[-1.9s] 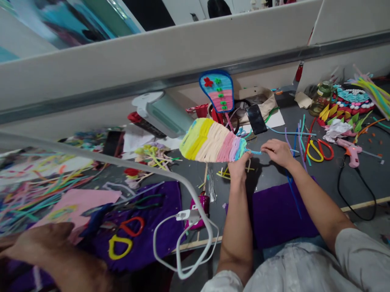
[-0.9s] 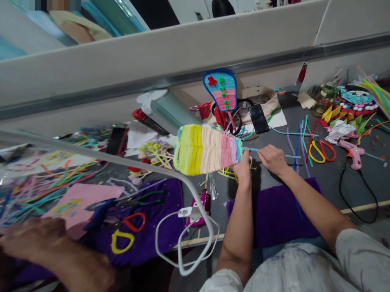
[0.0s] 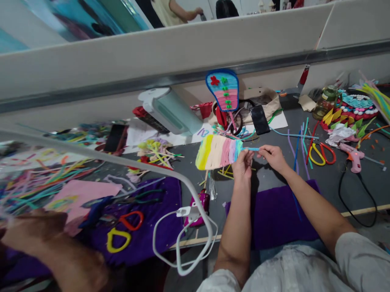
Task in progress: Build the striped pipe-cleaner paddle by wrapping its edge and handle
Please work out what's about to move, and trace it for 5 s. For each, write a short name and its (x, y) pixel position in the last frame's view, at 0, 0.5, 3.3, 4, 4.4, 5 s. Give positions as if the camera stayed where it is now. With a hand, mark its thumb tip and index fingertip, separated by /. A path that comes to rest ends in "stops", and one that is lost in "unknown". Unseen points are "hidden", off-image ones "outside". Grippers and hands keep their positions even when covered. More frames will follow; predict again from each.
striped pipe-cleaner paddle: (218, 152) (204, 152) (227, 144) (210, 146) (220, 136) (220, 147)
short light blue pipe cleaner: (261, 150) (271, 156) (261, 151) (257, 149) (260, 152) (260, 148)

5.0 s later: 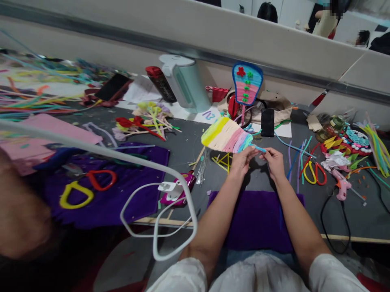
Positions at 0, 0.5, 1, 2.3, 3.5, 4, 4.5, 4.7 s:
striped pipe-cleaner paddle: (226, 136) (217, 133) (230, 127) (229, 128) (222, 140) (225, 128) (231, 133) (228, 135)

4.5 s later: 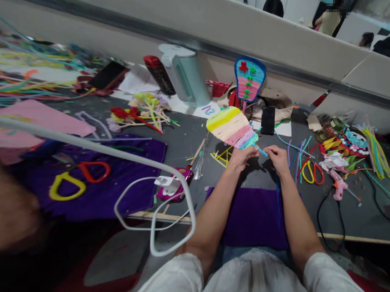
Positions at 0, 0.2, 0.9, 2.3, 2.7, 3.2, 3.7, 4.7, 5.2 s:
striped pipe-cleaner paddle: (232, 129) (228, 131) (233, 124) (230, 125) (233, 131) (222, 129) (219, 135) (238, 122) (247, 121)
right hand: (265, 149)/(263, 151) (263, 149)/(259, 151) (265, 151)/(262, 151) (266, 150)/(263, 153) (264, 151)/(263, 154) (258, 150)/(260, 152) (263, 151)/(263, 155) (259, 158)/(259, 159) (260, 153)/(259, 154)

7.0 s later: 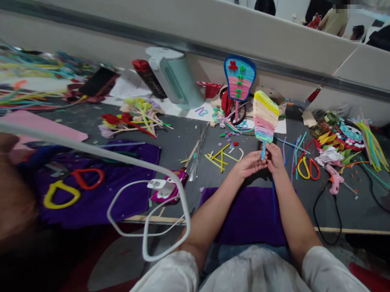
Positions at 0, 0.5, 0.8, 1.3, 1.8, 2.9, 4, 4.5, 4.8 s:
striped pipe-cleaner paddle: (266, 116) (268, 116) (267, 116) (266, 117) (265, 115) (267, 115) (243, 112) (236, 110) (235, 108)
left hand: (265, 155)/(266, 154) (264, 152)/(264, 154) (265, 152)/(264, 154) (263, 154)/(263, 154) (264, 153)/(263, 154) (261, 154)/(262, 157) (257, 150)/(255, 148) (252, 146)/(248, 142) (252, 146)/(249, 142)
right hand: (265, 143)/(265, 148) (265, 143)/(265, 145) (264, 144)/(264, 144) (264, 144)/(263, 145) (264, 145)/(263, 145) (263, 145)/(263, 145) (277, 141)/(276, 141) (292, 145)/(296, 146) (293, 145)/(297, 147)

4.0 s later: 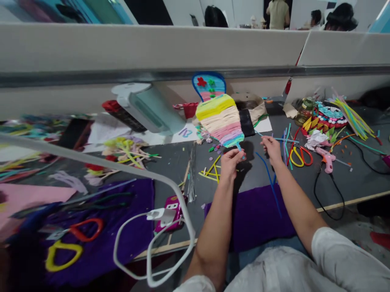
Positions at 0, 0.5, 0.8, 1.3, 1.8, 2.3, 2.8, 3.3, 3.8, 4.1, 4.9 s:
striped pipe-cleaner paddle: (221, 121) (213, 121) (211, 119) (213, 119) (221, 119) (217, 118) (230, 116) (245, 118) (269, 121) (245, 121) (222, 137)
long light blue pipe cleaner: (281, 140) (275, 139) (277, 140) (297, 146) (276, 139) (273, 139) (272, 138) (269, 140) (264, 148) (271, 130) (276, 123)
left hand: (245, 152)/(243, 151) (239, 150)/(235, 147) (239, 150)/(236, 147) (239, 150)/(236, 146) (243, 150)/(240, 146) (244, 150)/(243, 146) (245, 150)/(245, 149) (253, 153)/(252, 153) (256, 155)/(256, 154) (258, 158)/(256, 160) (244, 152)/(248, 150)
right hand: (263, 139)/(262, 139) (279, 138)/(284, 138) (280, 138)/(284, 139) (288, 131)/(289, 132) (260, 139)/(261, 141) (257, 141)/(259, 141) (255, 143)/(257, 144) (252, 145)/(257, 146) (256, 146)/(258, 145) (256, 146)/(263, 149) (254, 146)/(254, 145)

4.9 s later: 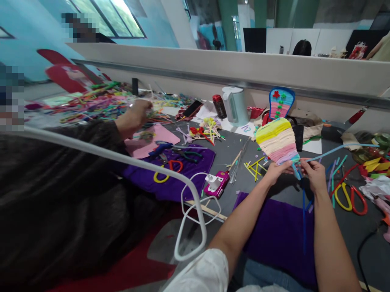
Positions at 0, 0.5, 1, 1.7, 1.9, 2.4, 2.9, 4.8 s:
striped pipe-cleaner paddle: (278, 142) (268, 141) (268, 141) (271, 140) (270, 139) (267, 141) (266, 145) (250, 151)
long light blue pipe cleaner: (337, 148) (329, 153) (330, 152) (329, 147) (330, 149) (325, 153) (320, 154) (309, 212)
right hand: (303, 162)/(302, 160) (303, 159)/(302, 161) (298, 162)/(297, 162) (298, 162)/(297, 163) (298, 162)/(297, 163) (298, 161)/(298, 164) (299, 162)/(299, 165) (290, 165)/(286, 163)

